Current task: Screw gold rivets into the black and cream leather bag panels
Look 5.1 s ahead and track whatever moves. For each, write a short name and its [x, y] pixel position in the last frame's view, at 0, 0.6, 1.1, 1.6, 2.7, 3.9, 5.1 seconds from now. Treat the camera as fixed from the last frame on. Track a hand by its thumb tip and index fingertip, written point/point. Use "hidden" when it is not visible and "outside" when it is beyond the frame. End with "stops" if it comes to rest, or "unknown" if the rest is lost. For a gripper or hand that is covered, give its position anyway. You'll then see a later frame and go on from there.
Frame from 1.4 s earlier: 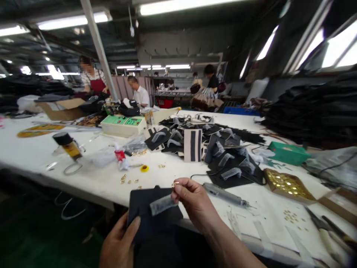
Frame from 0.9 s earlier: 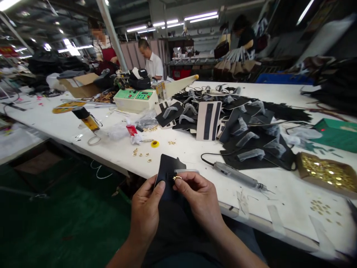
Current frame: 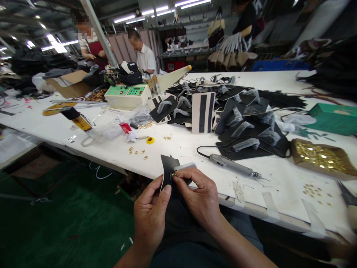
black and cream leather bag panel: [172, 190] [169, 188] [187, 178] [207, 204] [199, 197] [196, 191] [206, 175]
left hand: [168, 187]/[166, 175] [163, 189]/[161, 177] [177, 184]/[167, 167] [203, 173]/[193, 157] [200, 169]/[200, 165] [204, 174]/[203, 171] [201, 174]/[205, 170]
right hand: [177, 177]/[175, 179] [170, 204]/[170, 176] [191, 183]/[186, 180] [212, 177]/[204, 174] [206, 172]/[206, 174] [225, 175]/[225, 170] [317, 179]/[314, 181]

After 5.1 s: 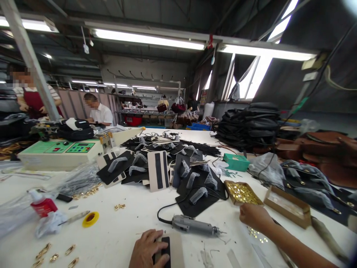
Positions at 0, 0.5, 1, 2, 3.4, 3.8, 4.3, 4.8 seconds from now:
black and cream leather bag panel: [168, 252] outside outside outside outside outside stops
grey electric screwdriver: [194, 226] [194, 226] [194, 226] [194, 226] [191, 201] [178, 206] [176, 205] [176, 208]
right hand: [245, 215]/[244, 219] [238, 212]/[240, 217] [168, 249]/[168, 254] [162, 245]/[163, 248] [184, 208]/[180, 209] [154, 219]/[162, 227] [152, 220]/[159, 229] [151, 228]/[156, 235]

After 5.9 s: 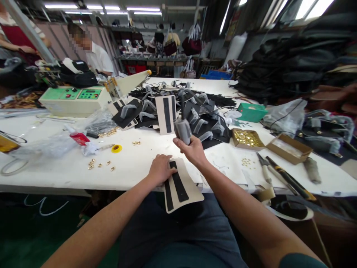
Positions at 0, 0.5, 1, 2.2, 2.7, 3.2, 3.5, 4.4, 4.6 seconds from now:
black and cream leather bag panel: [180, 186] [177, 185] [159, 187] [108, 208] [126, 216] [151, 214] [157, 212] [158, 203] [159, 201]
grey electric screwdriver: [183, 132] [193, 155] [196, 157] stops
gold rivet fitting: hidden hidden hidden [110, 168] [125, 195] [151, 196] [158, 196] [154, 194] [157, 194]
left hand: [175, 170]/[173, 158] [161, 171]/[156, 167] [132, 195]/[121, 186] [101, 215]/[105, 207] [116, 215]/[125, 207] [142, 211]/[150, 204] [147, 209]/[156, 201] [146, 204]/[154, 197] [151, 202]/[157, 198]
right hand: [174, 141]/[178, 144] [203, 159]/[202, 154] [175, 178]/[171, 171] [112, 168]/[113, 169] [124, 197]/[127, 198] [151, 199]/[153, 201] [158, 200]/[160, 191] [165, 218]/[156, 196] [161, 205]/[157, 196]

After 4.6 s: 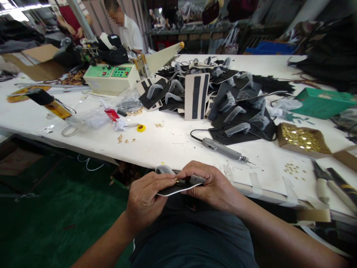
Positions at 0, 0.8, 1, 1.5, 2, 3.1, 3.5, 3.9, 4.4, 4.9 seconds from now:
black and cream leather bag panel: [178, 187] [183, 188] [185, 185] [186, 175] [188, 173] [183, 170] stops
left hand: [170, 186]/[178, 184] [193, 169]/[191, 167] [195, 162]/[192, 160] [196, 156]/[195, 154] [193, 154]/[192, 147] [193, 159]/[191, 156] [192, 159]/[190, 157] [194, 159]/[190, 157] [193, 159]/[191, 156] [195, 157]/[195, 154]
right hand: [181, 192]/[177, 181] [198, 169]/[196, 171] [199, 160]/[199, 163] [201, 154]/[202, 157] [199, 154]/[199, 158] [244, 162]/[242, 161] [324, 180]/[316, 178] [301, 164]/[299, 165] [300, 163]/[299, 163] [296, 157]/[296, 161]

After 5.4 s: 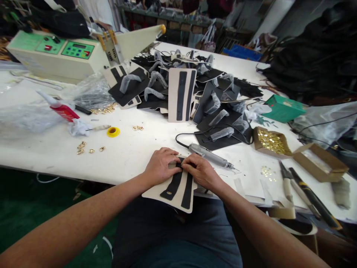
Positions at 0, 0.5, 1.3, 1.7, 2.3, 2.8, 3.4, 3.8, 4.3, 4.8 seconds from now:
grey electric screwdriver: [210, 156] [210, 156] [210, 156] [203, 153] [216, 136] [205, 134] [201, 137] [199, 137] [193, 140] [186, 141]
right hand: [183, 165]/[182, 168] [180, 164]/[180, 166] [180, 164]/[180, 166] [201, 158]/[202, 150] [203, 139]/[199, 140] [182, 141]/[185, 149] [175, 146]/[180, 153] [174, 147]/[179, 154] [171, 150]/[178, 156] [171, 150]/[178, 155]

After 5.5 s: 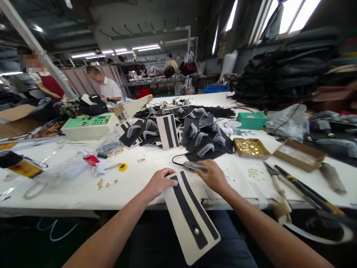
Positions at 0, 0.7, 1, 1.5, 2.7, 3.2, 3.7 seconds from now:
black and cream leather bag panel: [188, 214] [181, 189] [167, 195] [177, 204] [180, 196] [173, 197] [175, 195]
grey electric screwdriver: [195, 167] [203, 170] stops
gold rivet fitting: hidden hidden hidden hidden hidden [188, 222] [185, 204]
gold rivet fitting: hidden hidden [164, 182] [176, 186] [182, 188] [163, 172] hidden
left hand: [178, 182]/[177, 175] [178, 206]/[169, 185] [157, 192]/[161, 187] [165, 188]/[170, 182] [176, 197]/[177, 188] [159, 176]/[160, 172] [172, 187]/[173, 183]
right hand: [197, 171]/[197, 166] [185, 197]/[180, 191] [169, 225]/[162, 215] [179, 191]/[177, 185] [183, 190]/[186, 196] [195, 191]/[195, 192] [191, 198]/[194, 189]

